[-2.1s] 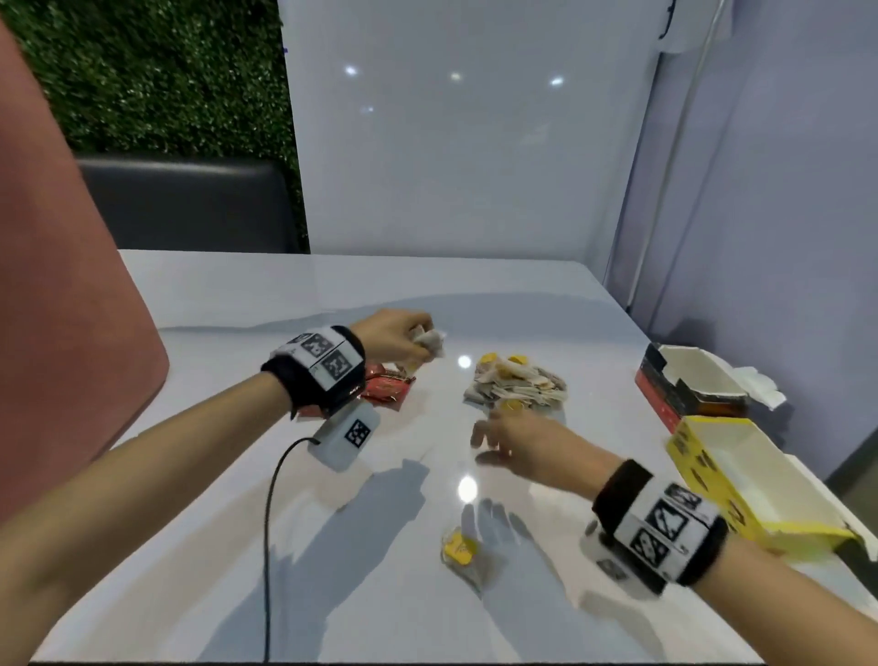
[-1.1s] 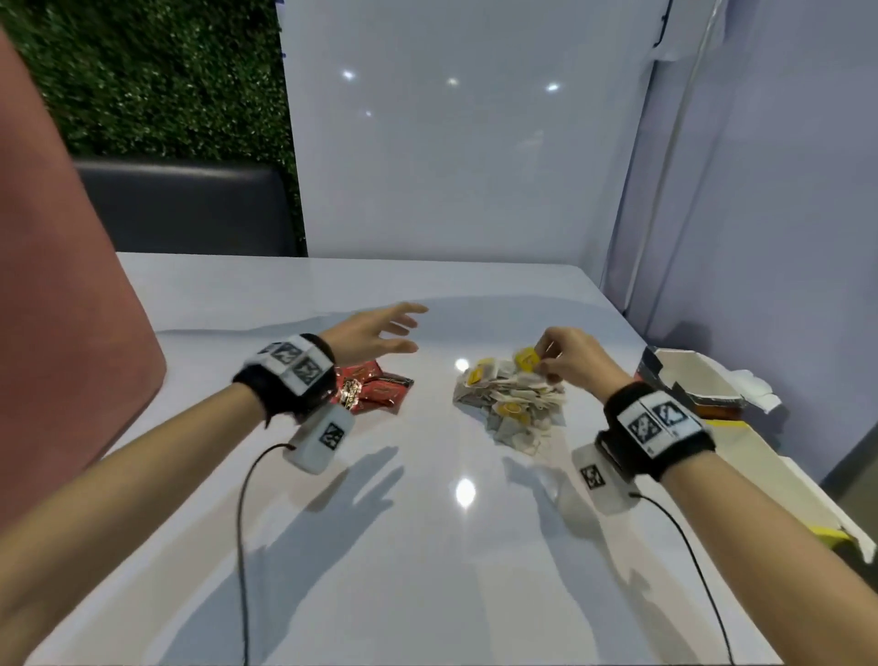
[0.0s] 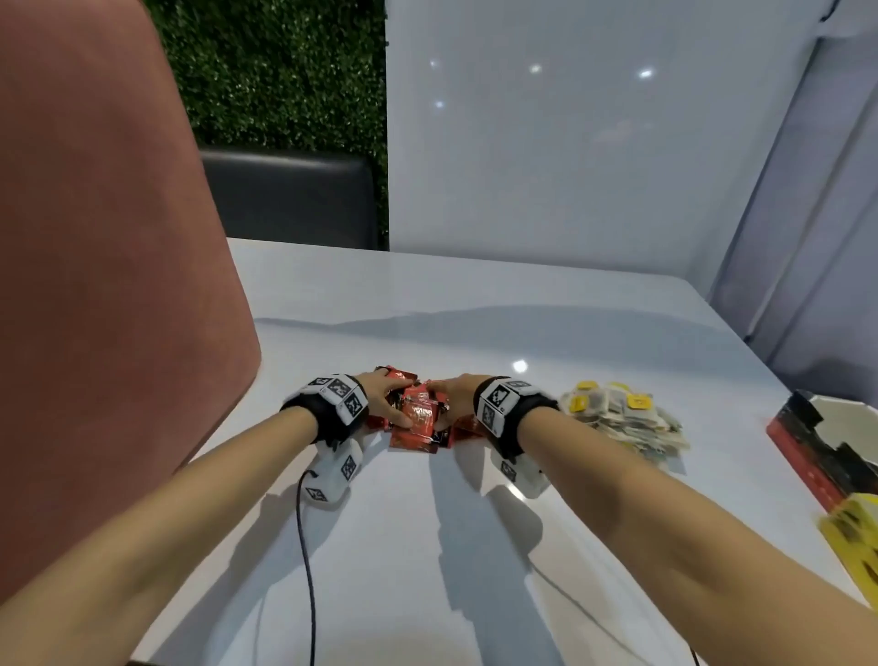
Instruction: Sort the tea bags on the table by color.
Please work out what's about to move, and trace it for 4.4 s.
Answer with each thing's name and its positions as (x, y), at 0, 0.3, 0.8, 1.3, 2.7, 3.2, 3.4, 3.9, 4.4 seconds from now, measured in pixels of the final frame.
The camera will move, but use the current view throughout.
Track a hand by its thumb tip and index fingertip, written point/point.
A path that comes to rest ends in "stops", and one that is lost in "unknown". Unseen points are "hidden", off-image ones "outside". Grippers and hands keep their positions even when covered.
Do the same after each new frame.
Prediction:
pile of red tea bags: (417, 412) (440, 502) (479, 598) (504, 587) stops
stack of red tea bags: hidden hidden hidden (526, 572) (464, 575) (417, 566) (418, 570) (509, 596) (459, 598)
left hand: (412, 422)/(411, 378) (434, 523)/(425, 449) (493, 641)/(465, 527) (501, 501)/(488, 473) (486, 554)/(517, 558) (404, 512)/(468, 539) (406, 513)/(470, 548) (535, 583)/(566, 591) (490, 589)/(505, 561)
right hand: (437, 430)/(429, 394) (466, 520)/(443, 462) (517, 607)/(484, 529) (521, 543)/(512, 535) (475, 574)/(488, 509) (485, 649)/(523, 547) (514, 636)/(533, 553) (510, 612)/(531, 527) (592, 604)/(621, 564)

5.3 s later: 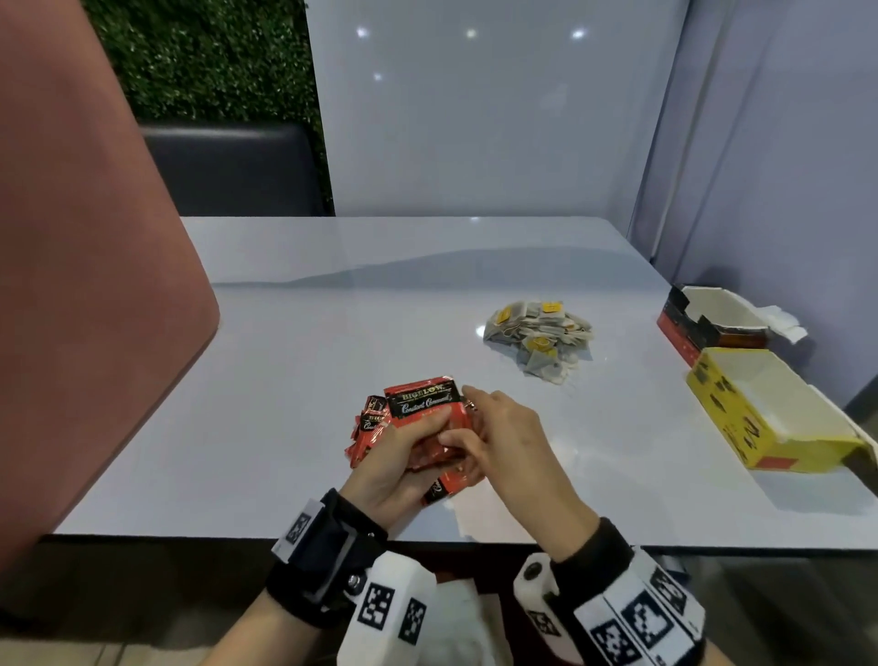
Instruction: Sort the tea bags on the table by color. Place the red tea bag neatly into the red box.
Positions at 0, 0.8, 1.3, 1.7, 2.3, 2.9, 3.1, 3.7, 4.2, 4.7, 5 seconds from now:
red and black tea box: (713, 323) (713, 323) (713, 323) (713, 323) (681, 319) (658, 274) (632, 313) (552, 437) (504, 412) (521, 427) (521, 427)
stack of red tea bags: (427, 415) (368, 406) (392, 395) (364, 410) (351, 404) (389, 394) (407, 382) (458, 357) (421, 355) (513, 332) (501, 346)
left hand: (449, 408)/(470, 402) (356, 385)/(412, 387) (401, 376)/(434, 386) (388, 385)/(409, 390) (385, 397)/(400, 384) (414, 379)/(431, 395) (429, 373)/(445, 378) (473, 358)/(474, 353) (424, 355)/(437, 351) (512, 364)/(507, 326) (493, 372)/(493, 346)
right hand: (441, 423)/(449, 384) (462, 450)/(443, 410) (395, 404)/(410, 363) (486, 396)/(500, 383) (681, 306)/(685, 299) (676, 292)/(676, 289) (652, 339)/(644, 338) (582, 451)/(566, 451) (539, 425)/(521, 422) (511, 351)/(512, 303) (489, 299)/(504, 320)

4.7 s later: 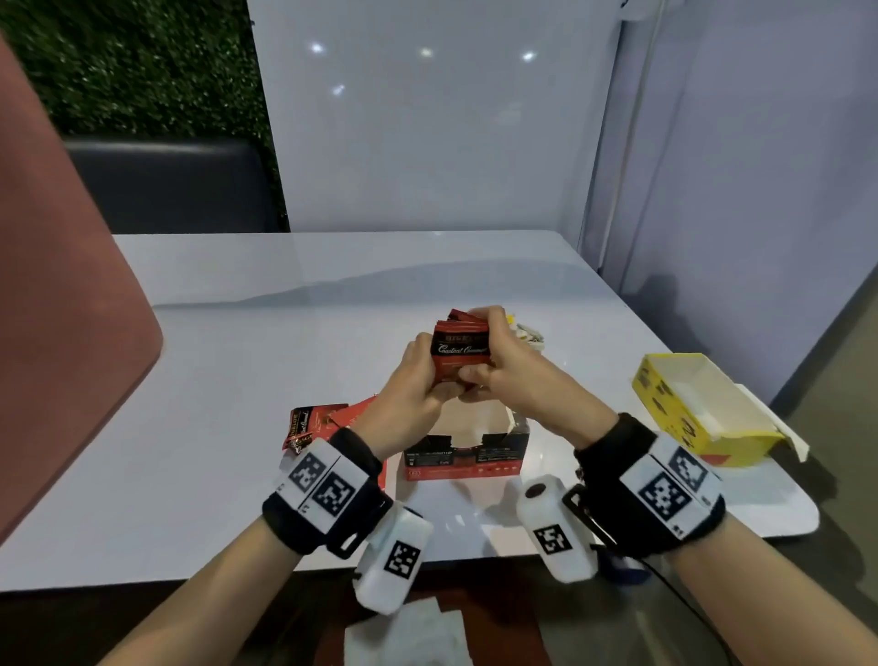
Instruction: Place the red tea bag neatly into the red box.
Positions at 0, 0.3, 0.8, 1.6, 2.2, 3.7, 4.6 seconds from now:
red and black tea box: (466, 442) (466, 442) (466, 442) (464, 447) (467, 451) (462, 425) (462, 425)
stack of red tea bags: (461, 347) (450, 361) (434, 355) (440, 425) hidden hidden hidden
left hand: (461, 379)/(455, 342) (443, 388)/(442, 362) (421, 380)/(424, 349) (426, 461)/(393, 358) (428, 473)/(412, 375) (286, 398)/(289, 387) (277, 432)/(289, 410)
right hand: (459, 366)/(459, 319) (434, 316)/(453, 336) (439, 348)/(428, 332) (459, 418)/(421, 437) (449, 425)/(432, 427) (365, 398)/(357, 391) (347, 423)/(346, 403)

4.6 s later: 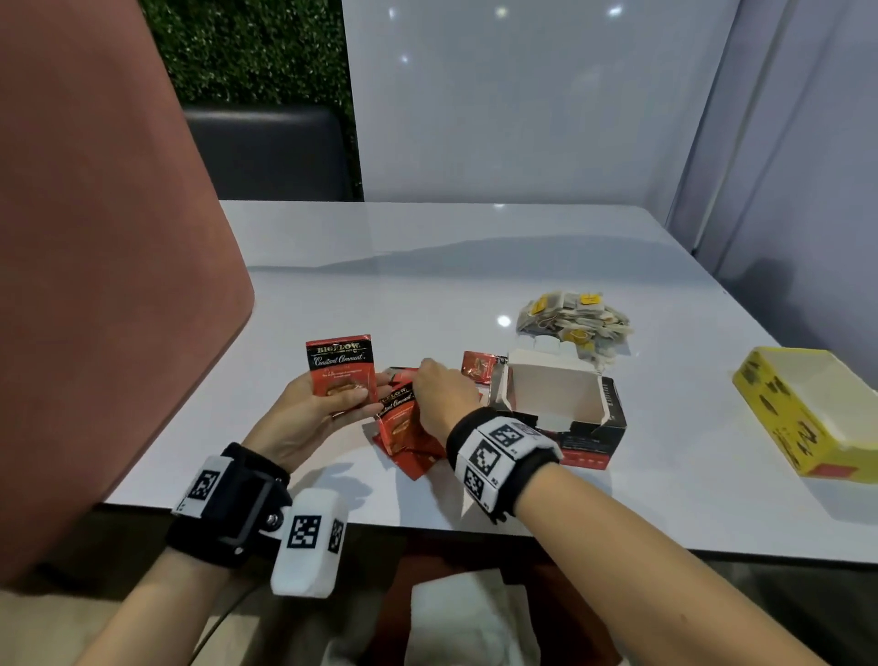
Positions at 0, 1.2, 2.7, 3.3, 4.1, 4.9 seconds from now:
stack of red tea bags: (343, 371) (388, 400) (342, 378) (359, 392) (323, 378) (381, 402)
left hand: (368, 393)/(379, 373) (376, 371)/(408, 374) (326, 357)/(367, 367) (397, 430)/(397, 415) (332, 365)/(363, 372) (374, 363)/(425, 388)
right hand: (429, 391)/(427, 372) (403, 368)/(397, 359) (355, 375)/(370, 319) (355, 400)/(350, 328) (410, 409)/(407, 407) (389, 344)/(367, 349)

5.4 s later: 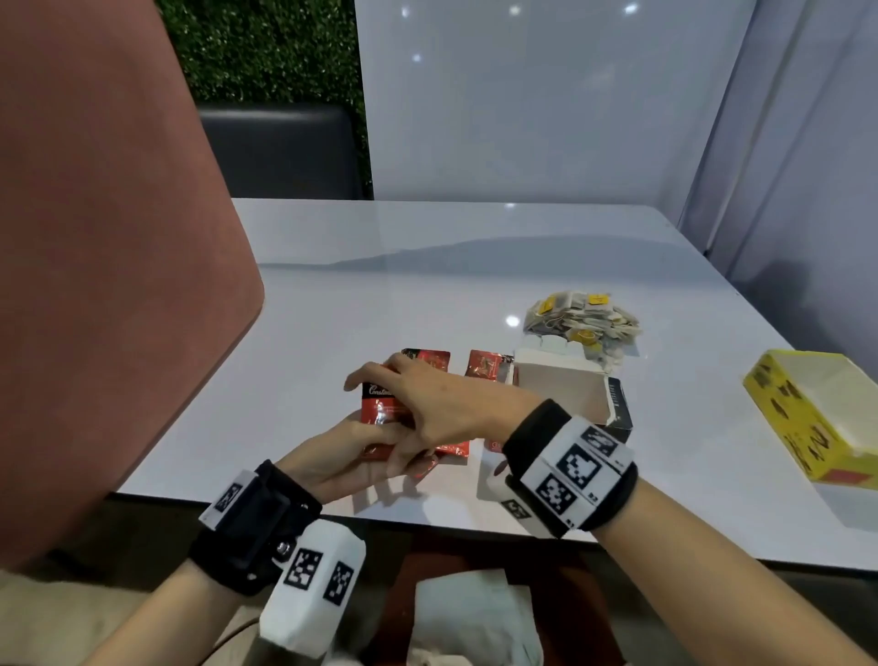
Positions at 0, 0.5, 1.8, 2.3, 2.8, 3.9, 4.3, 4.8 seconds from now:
red and black tea box: (572, 394) (565, 414) (567, 431) (570, 415) stops
pile of red tea bags: (442, 450) (442, 450) (442, 450) (424, 426) (418, 433) (389, 430) (389, 430) hidden
stack of red tea bags: (384, 409) (561, 344) (528, 395) stops
stack of red tea bags: hidden hidden hidden hidden hidden (358, 376) (326, 390) (329, 408)
left hand: (422, 440)/(437, 421) (523, 425)/(472, 306) (519, 452)/(498, 342) (404, 423)/(419, 377) (412, 424)/(431, 401) (366, 366)/(375, 358) (335, 377)/(356, 361) (330, 361)/(372, 386)
right hand: (385, 464)/(348, 384) (578, 328)/(548, 322) (538, 409)/(549, 398) (459, 421)/(448, 419) (425, 460)/(423, 403) (388, 372)/(396, 368) (420, 411)/(435, 394) (402, 331)/(403, 322)

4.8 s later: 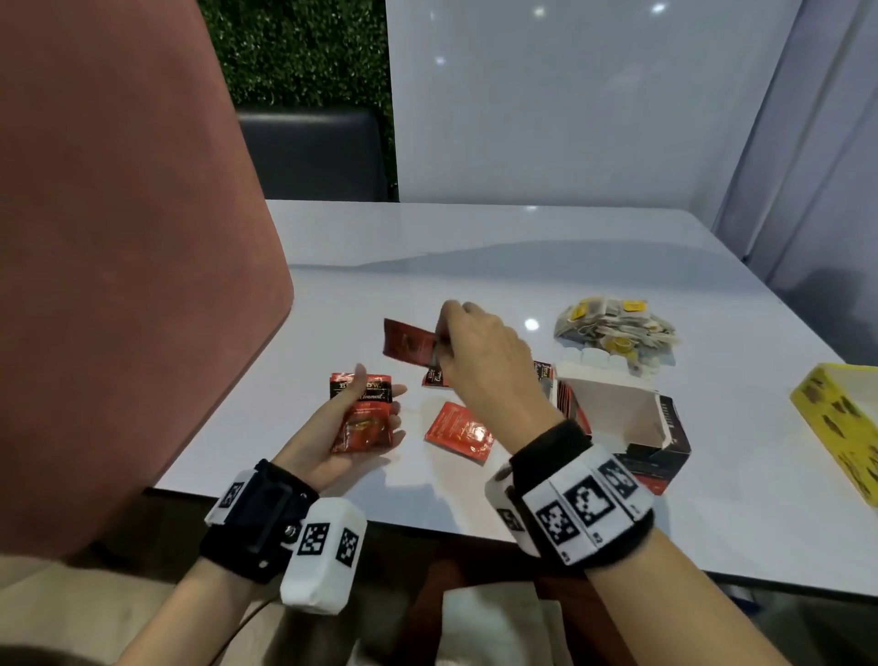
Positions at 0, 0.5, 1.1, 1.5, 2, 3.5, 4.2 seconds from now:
stack of red tea bags: (362, 412) (379, 418) (361, 418) (371, 392) (343, 369) (338, 382) (350, 379)
red tea bag: (460, 431) (460, 431) (432, 384) (415, 354) (375, 389) hidden hidden
red tea bag: (543, 376) (543, 376) (543, 376) (543, 376) (543, 376) (543, 376) (501, 381)
left hand: (365, 365)/(404, 390) (405, 404)/(426, 403) (372, 378)/(400, 393) (383, 366)/(409, 365) (370, 356)/(372, 336) (329, 340)/(359, 355) (334, 337)/(381, 360)
right hand: (440, 336)/(440, 327) (392, 361)/(370, 350) (438, 385)/(433, 381) (421, 351)/(446, 332) (400, 372)/(399, 363) (346, 361)/(359, 365) (450, 382)/(469, 353)

